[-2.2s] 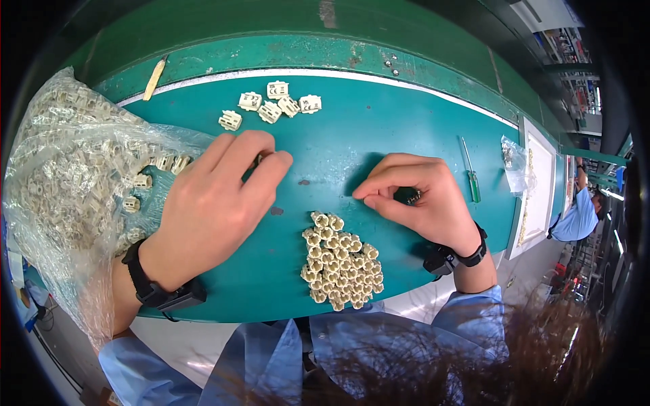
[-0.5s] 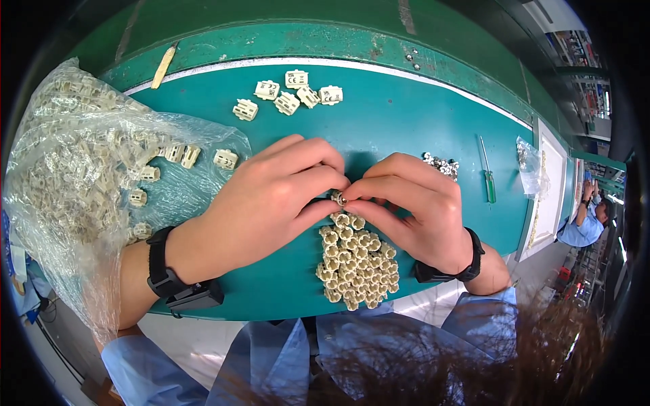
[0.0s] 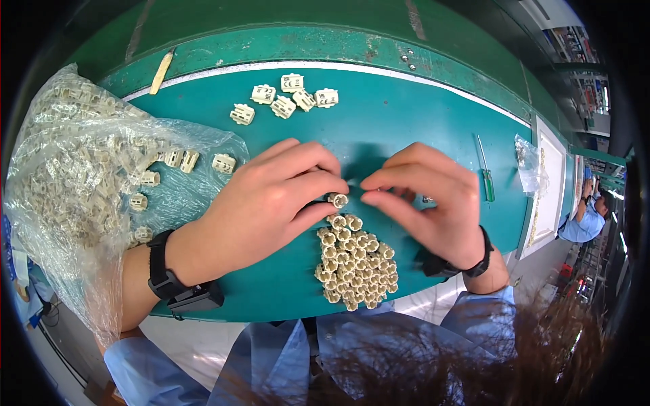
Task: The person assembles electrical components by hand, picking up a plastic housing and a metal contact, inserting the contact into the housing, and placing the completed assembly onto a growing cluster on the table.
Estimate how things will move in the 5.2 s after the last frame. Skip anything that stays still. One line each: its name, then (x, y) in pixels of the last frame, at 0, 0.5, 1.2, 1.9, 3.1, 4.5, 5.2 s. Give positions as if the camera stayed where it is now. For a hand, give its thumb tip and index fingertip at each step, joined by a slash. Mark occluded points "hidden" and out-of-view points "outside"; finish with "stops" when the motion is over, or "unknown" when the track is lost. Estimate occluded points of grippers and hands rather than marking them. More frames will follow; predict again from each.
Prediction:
cream plastic housing: (338, 200) (350, 216) (350, 216) (350, 216) (350, 216) hidden hidden
cream plastic housing: (283, 107) (294, 136) (311, 181) (334, 200) (341, 203) (345, 213) (345, 213)
cream plastic housing: (242, 115) (242, 115) (242, 115) (242, 115) (242, 115) hidden (319, 191)
small metal contact: hidden (372, 192) (365, 191) (339, 200) hidden hidden hidden
left hand: (325, 213)/(335, 192) (282, 153)/(315, 120) (300, 184)/(321, 166) (322, 207)/(333, 190) (322, 213)/(336, 194) (296, 187)/(314, 180) (309, 200)/(327, 196)
right hand: (365, 199)/(364, 185) (379, 198)/(379, 188) (372, 197)/(373, 189) (352, 202)/(352, 193) (359, 204)/(361, 191) (411, 174)/(409, 165) (378, 193)/(377, 177)

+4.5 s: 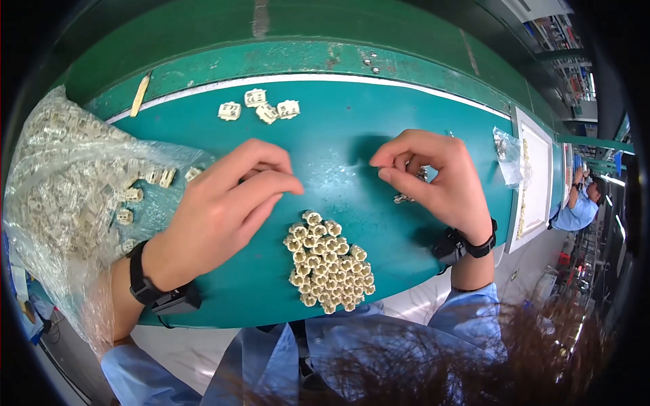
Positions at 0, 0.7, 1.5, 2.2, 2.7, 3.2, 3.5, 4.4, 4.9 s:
cream plastic housing: hidden (288, 198) (292, 200) (295, 201) (299, 199) (301, 199) (307, 202) stops
small metal contact: hidden (343, 193) (339, 201) (334, 199) (332, 200) (327, 204) (327, 198) hidden hidden
left hand: (269, 196)/(285, 188) (283, 208)/(297, 203) (291, 212)/(295, 212) (296, 214)/(302, 197) (294, 212)/(301, 193) (293, 211)/(300, 193) (295, 214)/(301, 195) (296, 215)/(304, 197) (289, 221)/(305, 203)
right hand: (383, 176)/(380, 168) (351, 198)/(348, 181) (347, 205)/(338, 194) (343, 205)/(338, 192) (341, 207)/(335, 194) (336, 212)/(330, 198) (331, 208)/(327, 193) (335, 200)/(331, 186) (353, 200)/(347, 187)

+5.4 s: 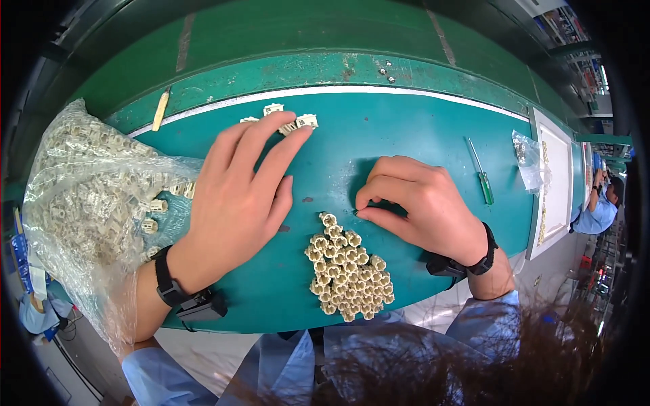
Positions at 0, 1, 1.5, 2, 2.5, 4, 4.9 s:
cream plastic housing: (288, 128) (305, 177) (314, 202) (323, 204) (321, 204) (330, 219) (330, 219)
cream plastic housing: (248, 121) (248, 121) (248, 121) (248, 121) (248, 121) (248, 121) (256, 145)
small metal contact: (355, 212) (347, 216) (345, 215) (331, 202) (328, 205) hidden hidden
left hand: (273, 176)/(306, 148) (299, 205)/(310, 198) (305, 206)/(319, 194) (314, 213)/(323, 194) (316, 215)/(322, 194) (284, 197)/(312, 182) (244, 156)/(260, 128)
right hand: (367, 215)/(365, 204) (356, 223)/(351, 209) (357, 220)/(352, 210) (338, 207)/(336, 196) (335, 212)/(333, 199) (372, 212)/(366, 205) (372, 219)/(367, 212)

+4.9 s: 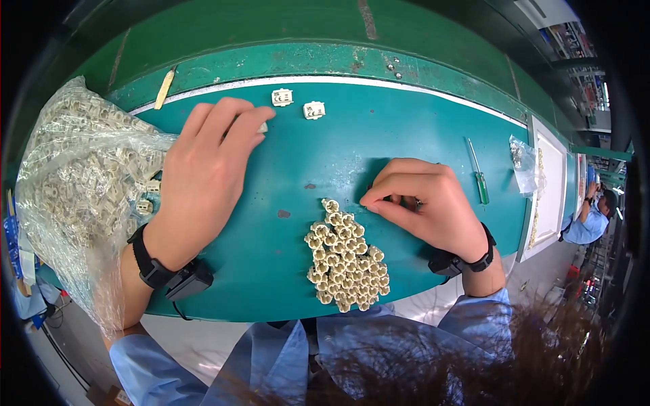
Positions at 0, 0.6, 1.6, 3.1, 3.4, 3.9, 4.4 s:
cream plastic housing: (262, 128) hidden (327, 191) (338, 201) stops
cream plastic housing: (282, 97) (282, 97) (282, 97) (282, 97) (282, 97) (301, 136) (320, 179)
left hand: (248, 139)/(267, 112) (294, 192)/(316, 178) (315, 202)/(329, 180) (305, 208)/(333, 193) (276, 161)/(314, 120) (259, 147)/(282, 115) (304, 189)/(327, 172)
right hand: (372, 210)/(367, 203) (368, 210)/(360, 197) (362, 206)/(357, 197) (378, 193)/(373, 183) (379, 197)/(375, 189) (369, 196)/(373, 186) (367, 202)/(365, 189)

